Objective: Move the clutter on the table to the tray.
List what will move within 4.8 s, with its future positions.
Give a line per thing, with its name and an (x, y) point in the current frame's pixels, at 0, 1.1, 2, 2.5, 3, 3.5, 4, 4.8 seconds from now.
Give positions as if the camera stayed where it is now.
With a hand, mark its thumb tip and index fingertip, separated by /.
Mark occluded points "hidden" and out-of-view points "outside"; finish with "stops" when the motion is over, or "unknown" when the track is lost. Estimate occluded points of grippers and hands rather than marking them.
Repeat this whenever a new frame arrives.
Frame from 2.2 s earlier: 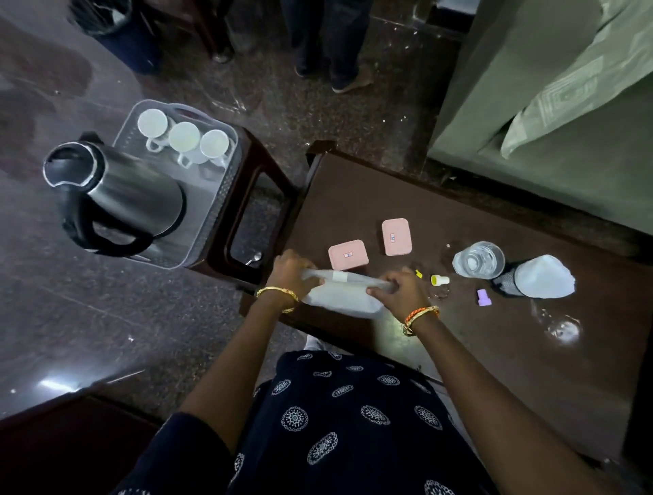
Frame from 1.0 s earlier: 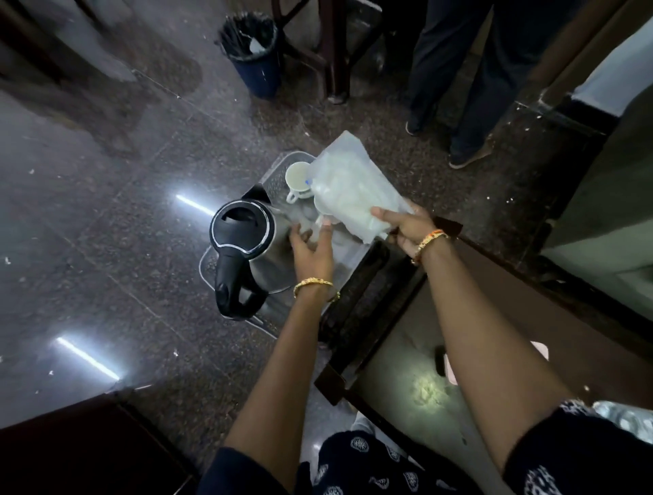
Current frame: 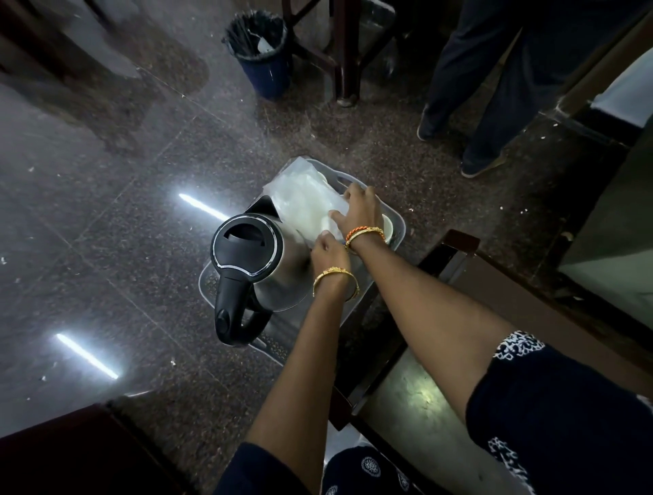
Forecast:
small pink box: (477, 394) (477, 394) (477, 394) (477, 389) (464, 386) (398, 333) (345, 285) hidden
small pink box: (560, 394) (560, 394) (560, 394) (560, 394) (552, 396) (445, 340) (365, 263) (352, 261)
small yellow bottle with white cap: outside outside (621, 487) (607, 492) outside stops
left hand: (324, 232)/(330, 235) (540, 469)/(528, 458) (610, 484)/(603, 464) (542, 426)/(522, 404) (467, 383)/(465, 378) (390, 348)/(390, 338) (331, 281)/(329, 276) (337, 271)/(337, 267)
right hand: (331, 211)/(347, 195) (587, 483)/outside outside (619, 450)/(613, 444) (570, 422)/(562, 412) (454, 374)/(452, 368) (367, 289)/(370, 295) (353, 278)/(362, 282)

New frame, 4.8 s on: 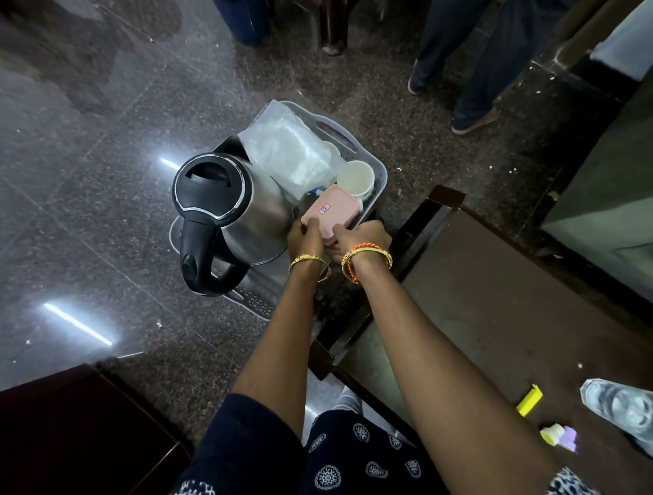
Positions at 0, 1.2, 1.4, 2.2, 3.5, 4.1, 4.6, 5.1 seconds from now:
small purple bottle: (568, 438) (568, 438) (568, 438) (568, 451) hidden (314, 252) stops
small yellow bottle with white cap: (552, 434) (552, 434) (552, 434) (535, 426) (303, 272) (306, 268) stops
left hand: (316, 222)/(316, 219) (517, 432)/(506, 431) (563, 448)/(549, 440) (546, 439)/(537, 428) (307, 271)/(303, 267) (306, 274)/(304, 266) (305, 282)/(304, 268) (442, 361)/(429, 377)
right hand: (331, 229)/(341, 234) (572, 439)/(567, 439) (591, 449)/(587, 450) (562, 449)/(571, 454) (319, 245)/(315, 245) (324, 248)/(322, 248) (346, 277)/(344, 272) (471, 359)/(476, 380)

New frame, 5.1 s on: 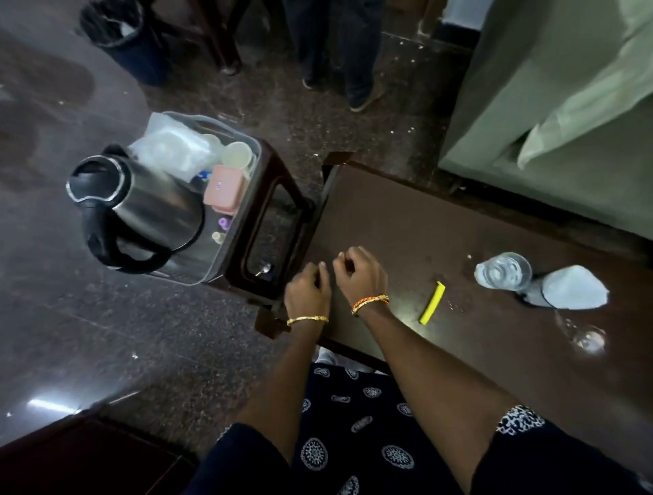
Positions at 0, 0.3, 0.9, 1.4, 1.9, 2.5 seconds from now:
long yellow sachet: (432, 303) (432, 303) (432, 303) (284, 210) (182, 254) (186, 238)
left hand: (321, 265)/(318, 282) (409, 308)/(410, 302) (403, 298)/(407, 297) (266, 262)/(275, 262) (199, 283)/(203, 276) (195, 282)/(195, 286)
right hand: (341, 257)/(347, 269) (431, 293)/(432, 293) (428, 305)/(432, 312) (293, 221)/(293, 214) (188, 234)/(187, 234) (207, 236)/(205, 235)

